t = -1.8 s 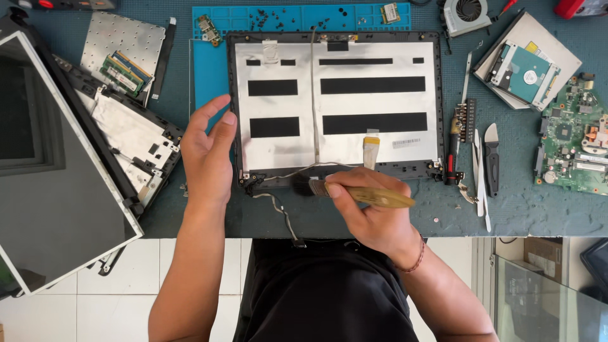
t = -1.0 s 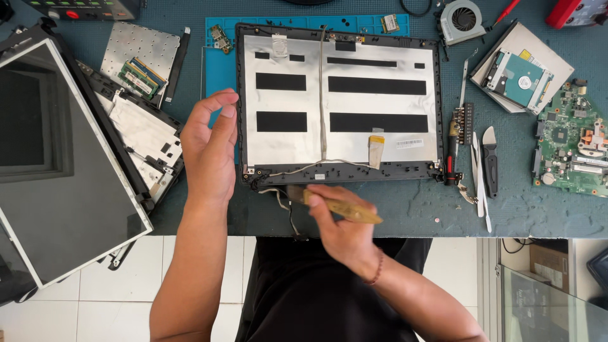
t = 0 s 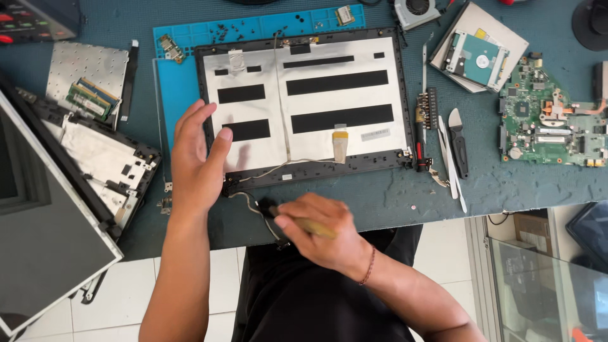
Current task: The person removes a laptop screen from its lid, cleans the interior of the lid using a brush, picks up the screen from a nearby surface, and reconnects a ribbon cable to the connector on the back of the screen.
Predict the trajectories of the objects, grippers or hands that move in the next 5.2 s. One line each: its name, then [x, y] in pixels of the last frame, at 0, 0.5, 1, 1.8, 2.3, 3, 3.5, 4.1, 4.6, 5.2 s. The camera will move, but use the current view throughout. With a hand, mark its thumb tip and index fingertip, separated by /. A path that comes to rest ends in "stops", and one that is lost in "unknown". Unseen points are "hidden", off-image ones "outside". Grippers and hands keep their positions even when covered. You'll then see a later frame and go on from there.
wooden-handled brush: [298, 221] [447, 191] [230, 173] [368, 160] [286, 160] [275, 204] [273, 186] [269, 193] [269, 171] [252, 197]
grey display ribbon cable: [290, 161] [290, 161] [290, 161] [290, 161] [290, 161] [264, 170] [264, 168] [269, 169] [256, 166] [262, 171]
left hand: [229, 133]/[215, 110] [227, 203]/[222, 185] [215, 194]/[209, 197] [217, 203]/[217, 188] [231, 197]/[228, 193] [221, 191]/[227, 195] [226, 175]/[225, 182] [224, 170]/[213, 184] [223, 172]/[219, 181] [223, 172]/[221, 180]
right hand: [284, 213]/[285, 210] [433, 172]/[424, 177] [210, 167]/[216, 172] [351, 164]/[364, 174] [267, 159]/[263, 158] [248, 209]/[245, 204] [244, 190]/[244, 183] [241, 196]/[247, 203] [246, 176]/[248, 193] [235, 192]/[238, 196]

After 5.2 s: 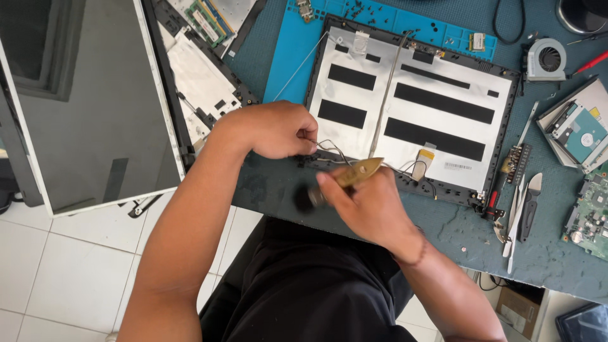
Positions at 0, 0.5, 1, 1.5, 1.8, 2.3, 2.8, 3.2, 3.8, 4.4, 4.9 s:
wooden-handled brush: [339, 181] [341, 178] [319, 211] [338, 177] [348, 182] [362, 187] [584, 227] outside [555, 211] [491, 165] [318, 130]
grey display ribbon cable: [346, 160] [347, 158] [359, 163] [349, 158] [349, 158] [352, 161] [372, 161] stops
left hand: [313, 146]/[304, 153] [311, 145]/[304, 152] [312, 147]/[304, 153] [311, 145]/[307, 151] [311, 145]/[307, 151] [312, 146]/[307, 152] [310, 197]/[320, 168] [443, 237]/[446, 206] [438, 244]/[456, 212] [315, 176]/[320, 151] [312, 172]/[316, 175]
right hand: [326, 171]/[324, 175] [323, 175]/[325, 184] [306, 204]/[304, 195] [323, 177]/[318, 176] [323, 175]/[329, 184] [341, 180]/[348, 181] [605, 205]/[561, 208] outside/[581, 236] [519, 201]/[521, 218] [461, 159]/[454, 156] [304, 133]/[307, 139]

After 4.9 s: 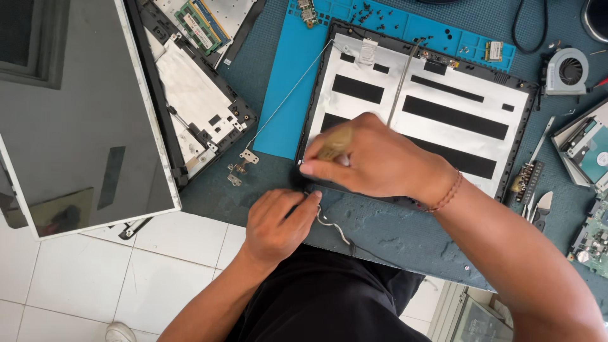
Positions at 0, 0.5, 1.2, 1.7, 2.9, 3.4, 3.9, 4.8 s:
wooden-handled brush: [323, 157] [478, 155] [433, 231] [449, 238] hidden hidden hidden [541, 329]
left hand: [315, 193]/[319, 196] [303, 198]/[322, 191] [410, 234]/[419, 215] [407, 234]/[409, 228] outside outside outside outside/[603, 336]
right hand: [309, 162]/[311, 164] [444, 157]/[450, 183] [430, 232]/[431, 217] [442, 238]/[436, 233] outside outside outside outside

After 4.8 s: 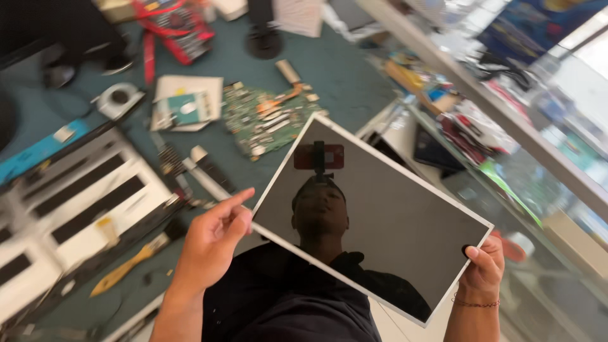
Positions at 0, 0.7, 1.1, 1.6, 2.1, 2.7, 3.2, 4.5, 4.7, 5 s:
LCD screen panel with silver frame: [369, 217] [122, 300] [74, 293] [29, 240] [19, 249] [89, 295] [92, 277] outside outside outside
left hand: [248, 214]/[253, 192] outside outside outside outside outside outside outside outside outside
right hand: [471, 248]/[460, 249] [239, 185]/[237, 194] [181, 167]/[182, 173] [150, 154]/[148, 140] [149, 176]/[148, 151] [178, 202]/[172, 183] [176, 193]/[172, 165] outside outside outside

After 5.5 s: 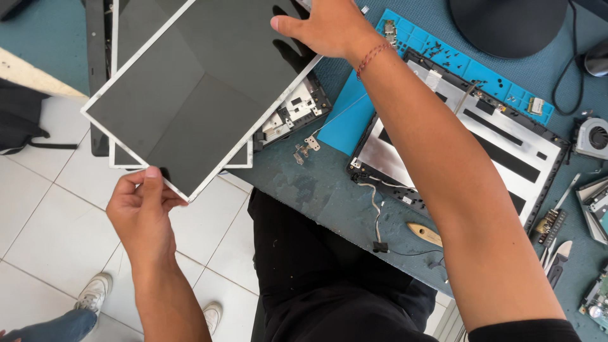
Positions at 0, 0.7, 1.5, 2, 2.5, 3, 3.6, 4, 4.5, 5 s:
LCD screen panel with silver frame: [209, 81] [223, 75] stops
grey display ribbon cable: [401, 186] [401, 186] [403, 196] [398, 194] [398, 192] [395, 193] [394, 194] stops
left hand: [152, 169]/[154, 179] [408, 204]/[399, 201] [399, 192]/[392, 164] [402, 208]/[391, 181] [402, 203]/[401, 185] [405, 192]/[404, 190] [411, 194]/[410, 185] [479, 97]/[464, 78] [469, 87]/[470, 83] [478, 82]/[483, 81]

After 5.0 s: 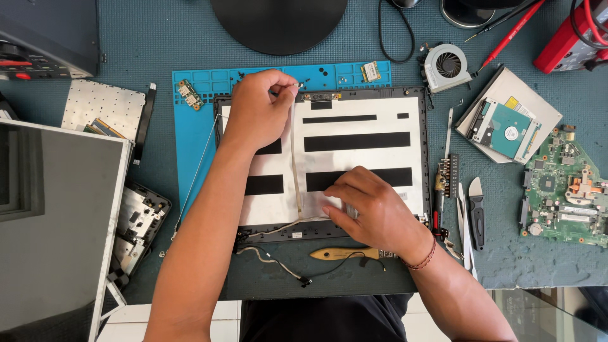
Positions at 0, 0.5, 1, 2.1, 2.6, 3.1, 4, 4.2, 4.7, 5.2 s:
left hand: [291, 91]/[297, 85] [292, 88]/[300, 83] [306, 91]/[312, 87] [285, 89]/[296, 87] [283, 93]/[296, 83] [282, 226]/[285, 214] [281, 236]/[279, 230] [179, 285]/[181, 272] outside outside
right hand: [324, 205]/[325, 197] [322, 205]/[324, 194] [316, 222]/[317, 212] [316, 223]/[315, 214] [315, 224]/[320, 225] [311, 222]/[312, 223] [300, 224]/[300, 211] [281, 213]/[279, 202] [101, 155]/[94, 120] [103, 142]/[92, 134]

